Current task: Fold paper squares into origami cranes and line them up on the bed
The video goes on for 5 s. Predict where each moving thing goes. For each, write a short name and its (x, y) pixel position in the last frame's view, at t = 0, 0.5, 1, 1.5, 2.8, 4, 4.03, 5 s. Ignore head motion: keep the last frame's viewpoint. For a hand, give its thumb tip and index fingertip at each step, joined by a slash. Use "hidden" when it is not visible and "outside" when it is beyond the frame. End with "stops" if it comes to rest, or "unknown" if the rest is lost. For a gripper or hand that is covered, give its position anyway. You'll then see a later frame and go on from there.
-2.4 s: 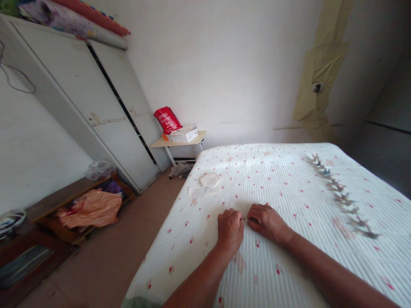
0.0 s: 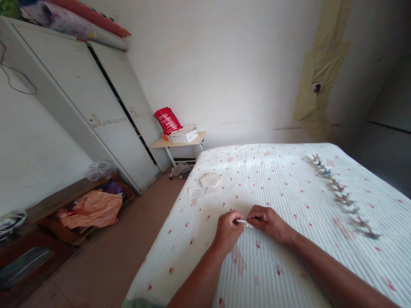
small white folded origami paper: (244, 222) (244, 224) (242, 220) (243, 220) (242, 209) (241, 212) stops
left hand: (241, 225)/(245, 223) (243, 227)/(246, 225) (244, 224)/(245, 222) (243, 224)/(245, 223) (240, 210)/(239, 212) (244, 217)/(245, 215) stops
right hand: (249, 220)/(250, 226) (249, 221)/(251, 228) (249, 222)/(249, 226) (250, 220)/(250, 226) (248, 214)/(247, 216) (250, 215)/(247, 216) (250, 215)/(247, 215) (249, 216)/(248, 219)

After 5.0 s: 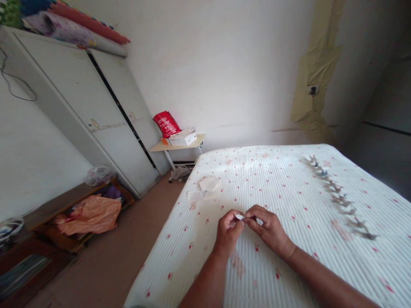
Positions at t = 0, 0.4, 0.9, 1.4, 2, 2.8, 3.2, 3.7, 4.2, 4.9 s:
small white folded origami paper: (240, 216) (239, 217) (239, 217) (243, 218) (245, 223) stops
right hand: (247, 219)/(246, 221) (246, 218)/(246, 223) (246, 218)/(246, 220) (248, 218)/(251, 225) (251, 221)/(249, 226) (250, 225)/(245, 229) (254, 226)/(254, 235) (255, 218)/(252, 220) (253, 222)/(251, 223) (252, 222)/(252, 221)

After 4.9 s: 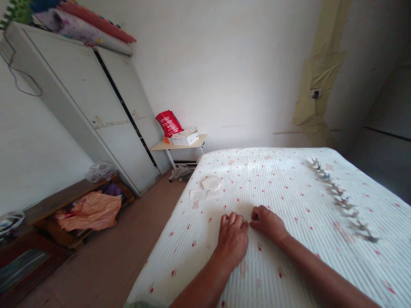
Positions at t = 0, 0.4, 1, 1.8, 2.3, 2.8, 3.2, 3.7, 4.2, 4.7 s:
small white folded origami paper: (249, 224) (244, 224) (246, 222) (248, 223) (248, 222) (249, 222) (250, 222) (248, 218) (248, 216) (244, 218)
left hand: (246, 229)/(248, 228) (235, 227)/(237, 226) (242, 221)/(240, 219) (241, 221)/(240, 220) (239, 221)/(240, 221) (242, 222)/(241, 221) (238, 223)/(241, 222) (239, 221)/(242, 221) (243, 220)/(243, 214) (243, 216)/(243, 219)
right hand: (254, 222)/(254, 221) (256, 223)/(255, 222) (253, 218)/(254, 220) (255, 222)/(255, 218) (259, 221)/(255, 218) (256, 221)/(255, 218) (260, 224)/(254, 218) (256, 224)/(251, 219) (249, 217)/(253, 223) (248, 215)/(249, 221)

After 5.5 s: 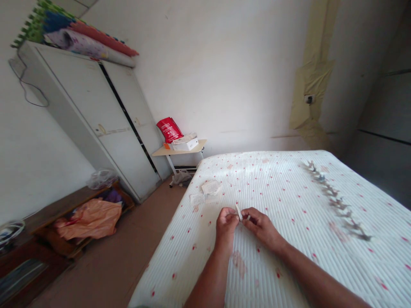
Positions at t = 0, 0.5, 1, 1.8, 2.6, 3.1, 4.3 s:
small white folded origami paper: (239, 213) (238, 213) (237, 216) (237, 216) (241, 222) (243, 227) (244, 225)
left hand: (239, 216)/(235, 213) (240, 214)/(240, 219) (234, 212)/(237, 222) (233, 213)/(235, 222) (238, 217)/(239, 227) (239, 219)/(240, 230) (241, 219)/(244, 227)

